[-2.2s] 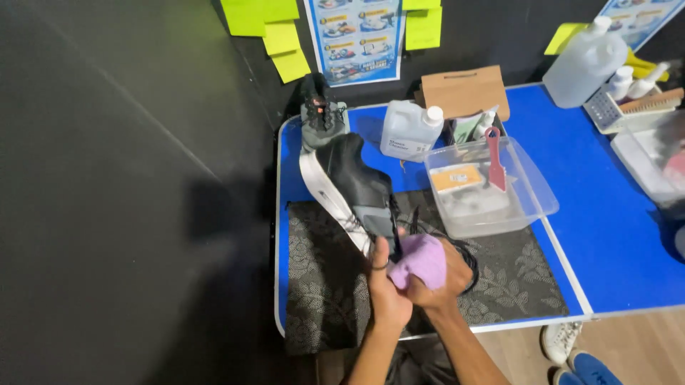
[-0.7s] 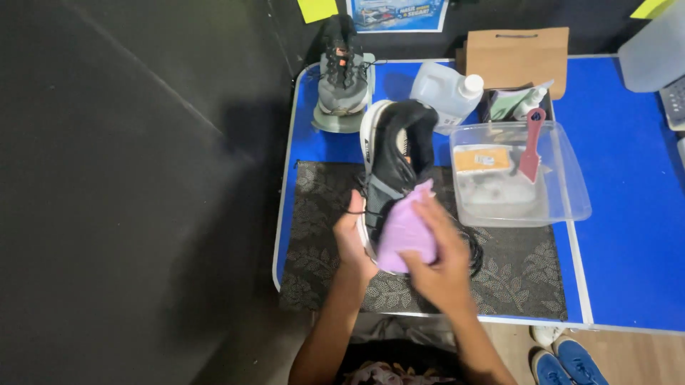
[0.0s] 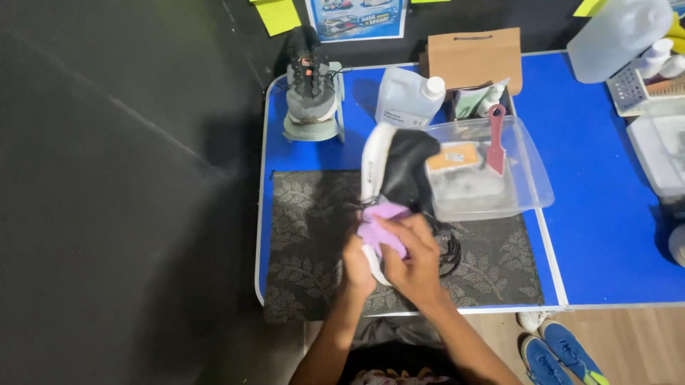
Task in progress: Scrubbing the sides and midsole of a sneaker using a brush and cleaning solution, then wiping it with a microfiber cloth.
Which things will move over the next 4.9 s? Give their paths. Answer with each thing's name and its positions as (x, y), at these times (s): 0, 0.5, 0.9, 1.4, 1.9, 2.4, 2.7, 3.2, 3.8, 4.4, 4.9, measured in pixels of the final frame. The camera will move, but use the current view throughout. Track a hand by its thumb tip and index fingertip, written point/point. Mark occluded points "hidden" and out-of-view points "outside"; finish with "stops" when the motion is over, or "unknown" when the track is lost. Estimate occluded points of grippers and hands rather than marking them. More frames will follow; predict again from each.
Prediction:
black and grey sneaker with white sole: (394, 195) (354, 192) (369, 183) (344, 185) (353, 186) (344, 189) (350, 188) (368, 193) (370, 184) (372, 194) (370, 206)
purple microfiber cloth: (383, 228) (395, 246) (338, 235) (393, 254) (352, 253) (379, 232) (402, 211) stops
left hand: (370, 220)/(383, 211) (321, 199)/(352, 187) (330, 205)/(342, 180) (309, 195)/(330, 176) (318, 199)/(328, 174) (301, 198)/(338, 187) (312, 202)/(322, 175) (335, 209)/(355, 224) (445, 293)/(463, 274) (330, 206)/(378, 190) (331, 203)/(369, 195)
right hand: (386, 237)/(377, 221) (424, 259)/(404, 231) (364, 249)/(373, 247) (425, 264)/(408, 249) (363, 263)/(377, 262) (406, 252)/(403, 224) (398, 245)/(395, 209) (411, 229)/(410, 201) (402, 236)/(417, 214) (405, 246)/(414, 216) (444, 233)/(435, 208)

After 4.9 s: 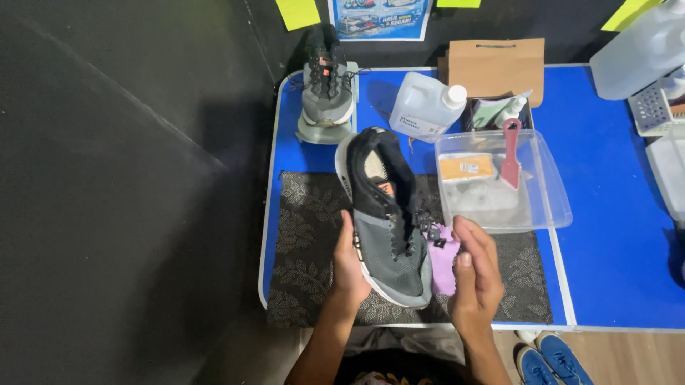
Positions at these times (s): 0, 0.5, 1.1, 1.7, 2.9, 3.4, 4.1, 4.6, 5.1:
black and grey sneaker with white sole: (385, 218) (405, 236) (401, 247) (401, 240) (398, 226) (408, 227) (412, 227) (408, 216) (398, 230)
left hand: (346, 213)/(385, 206) (366, 213)/(393, 229) (386, 228)/(397, 222) (392, 219)/(406, 221) (358, 222)/(373, 214) (366, 217)/(377, 200) (319, 226)/(336, 210) (456, 317)/(435, 259) (380, 234)/(385, 240)
right hand: (467, 256)/(457, 228) (444, 204)/(424, 238) (410, 212)/(405, 221) (396, 227)/(417, 193) (398, 254)/(417, 218) (433, 234)/(425, 240) (451, 232)/(426, 238) (429, 232)/(421, 232) (427, 251)/(406, 227)

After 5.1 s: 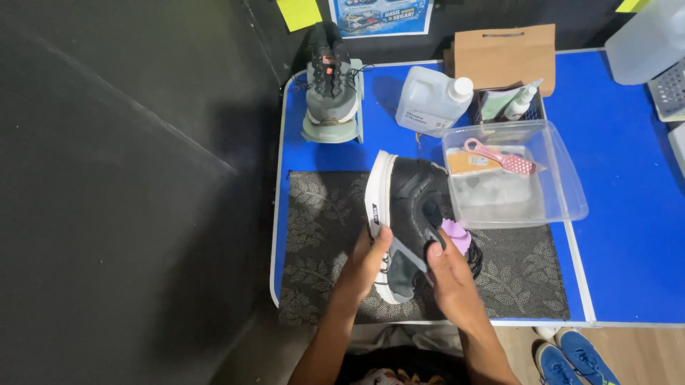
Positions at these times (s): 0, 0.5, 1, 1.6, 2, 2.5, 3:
black and grey sneaker with white sole: (405, 225) (410, 230) (392, 211) (374, 204) (380, 210) (385, 210) (399, 209)
left hand: (387, 229)/(392, 235) (395, 216)/(410, 219) (376, 213)/(376, 203) (345, 205)/(376, 191) (354, 206)/(372, 216) (361, 207)/(382, 206) (382, 253)/(376, 194)
right hand: (433, 245)/(412, 221) (439, 238)/(428, 244) (390, 268)/(403, 262) (400, 267)/(390, 254) (428, 269)/(424, 258) (400, 273)/(395, 266) (385, 256)/(387, 248)

